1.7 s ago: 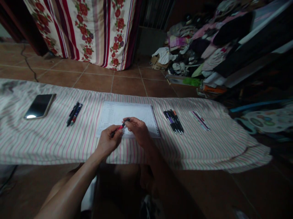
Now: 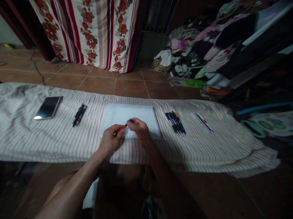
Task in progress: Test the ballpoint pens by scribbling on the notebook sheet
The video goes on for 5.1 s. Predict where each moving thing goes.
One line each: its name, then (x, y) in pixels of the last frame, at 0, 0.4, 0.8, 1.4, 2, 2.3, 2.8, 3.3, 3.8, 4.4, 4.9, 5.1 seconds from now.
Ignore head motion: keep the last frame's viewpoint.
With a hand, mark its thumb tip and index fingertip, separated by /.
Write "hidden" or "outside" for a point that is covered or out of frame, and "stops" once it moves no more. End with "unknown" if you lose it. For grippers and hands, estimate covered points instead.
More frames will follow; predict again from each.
pink and black ballpoint pen: (123, 128) (124, 128) (124, 128) (124, 128) (126, 128) (125, 128) (124, 127) (125, 127) (124, 127) (120, 140) outside outside
left hand: (125, 130)/(125, 128) (126, 130)/(126, 129) (125, 130)/(126, 129) (126, 130)/(127, 129) (127, 130)/(127, 129) (127, 130)/(128, 129) (126, 129)/(126, 128) (127, 130)/(126, 128) (126, 129)/(126, 128) (122, 141)/(124, 141) outside unknown
right hand: (127, 122)/(128, 124) (129, 122)/(126, 119) (127, 122)/(127, 123) (128, 123)/(126, 121) (130, 123)/(126, 121) (130, 123)/(126, 121) (134, 121)/(132, 117) (143, 123)/(142, 122) (144, 123)/(142, 118) (160, 124)/(157, 120) outside/(161, 206) unknown

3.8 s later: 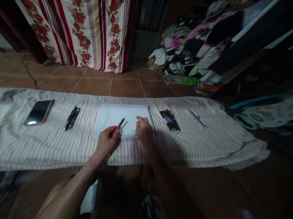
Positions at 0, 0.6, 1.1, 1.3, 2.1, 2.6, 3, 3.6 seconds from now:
pink and black ballpoint pen: (118, 128) (114, 141) outside outside hidden hidden hidden hidden
left hand: (120, 130)/(120, 129) (115, 142)/(118, 142) outside unknown
right hand: (139, 122)/(137, 117) (152, 123)/(150, 119) outside/(155, 206) unknown

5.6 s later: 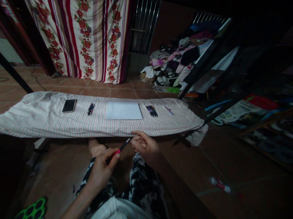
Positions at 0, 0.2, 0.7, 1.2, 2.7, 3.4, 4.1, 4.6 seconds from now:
pink and black ballpoint pen: (119, 151) (119, 155) (119, 156) (118, 154) (121, 156) stops
left hand: (119, 154)/(121, 153) (120, 155)/(122, 154) (118, 159)/(122, 155) (118, 157)/(122, 154) (123, 157)/(126, 157) (125, 160)/(127, 157) (125, 160)/(126, 158) (126, 160)/(128, 160)

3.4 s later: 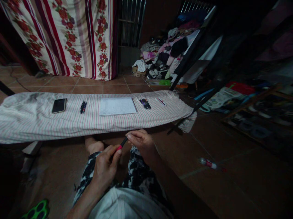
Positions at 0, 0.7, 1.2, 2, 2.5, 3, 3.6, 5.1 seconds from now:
left hand: (121, 151)/(123, 148) (121, 150)/(122, 149) (122, 151)/(124, 151) (123, 151)/(125, 156) (124, 150)/(126, 154) (122, 150)/(124, 153) (120, 150)/(123, 155) (125, 149)/(126, 150)

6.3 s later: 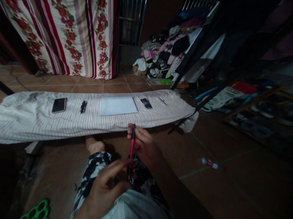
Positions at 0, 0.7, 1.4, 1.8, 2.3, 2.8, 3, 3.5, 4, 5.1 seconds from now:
pink and black ballpoint pen: (132, 148) (129, 150) (129, 155) (134, 156) (138, 156) (129, 147) (132, 135) (138, 104) (122, 101) (113, 110)
left hand: (130, 181)/(132, 161) (130, 184)/(133, 164) (135, 182)/(137, 175) (140, 190)/(142, 174) (146, 196)/(147, 176) (138, 168)/(138, 155) (136, 156)/(134, 137) (122, 122)/(124, 120) (114, 116)/(116, 116) (104, 119)/(106, 118)
right hand: (134, 129)/(130, 126) (128, 131)/(125, 128) (128, 133)/(121, 133) (132, 136)/(126, 133) (135, 137)/(135, 133) (130, 143)/(123, 136) (129, 134)/(125, 129) (133, 103)/(130, 107) (116, 100)/(115, 102) (106, 112)/(106, 113)

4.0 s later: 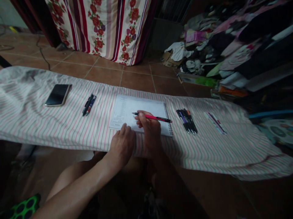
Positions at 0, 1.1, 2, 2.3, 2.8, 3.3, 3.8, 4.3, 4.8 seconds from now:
pink and black ballpoint pen: (152, 117) (129, 124) (130, 124) (132, 123) (131, 124) (133, 124) (141, 124) (174, 125) (200, 125)
left hand: (130, 138)/(133, 136) (111, 140)/(116, 135) (112, 140)/(116, 135) (111, 140)/(116, 134) (112, 139)/(116, 134) (111, 140)/(116, 134) (112, 140)/(116, 134) (124, 138)/(125, 135) (153, 148)/(156, 148)
right hand: (141, 113)/(137, 114) (118, 124)/(118, 125) (119, 125)/(119, 125) (121, 125)/(121, 125) (121, 126)/(120, 126) (122, 124)/(121, 125) (129, 123)/(129, 121) (162, 122)/(159, 123) (189, 129)/(192, 128)

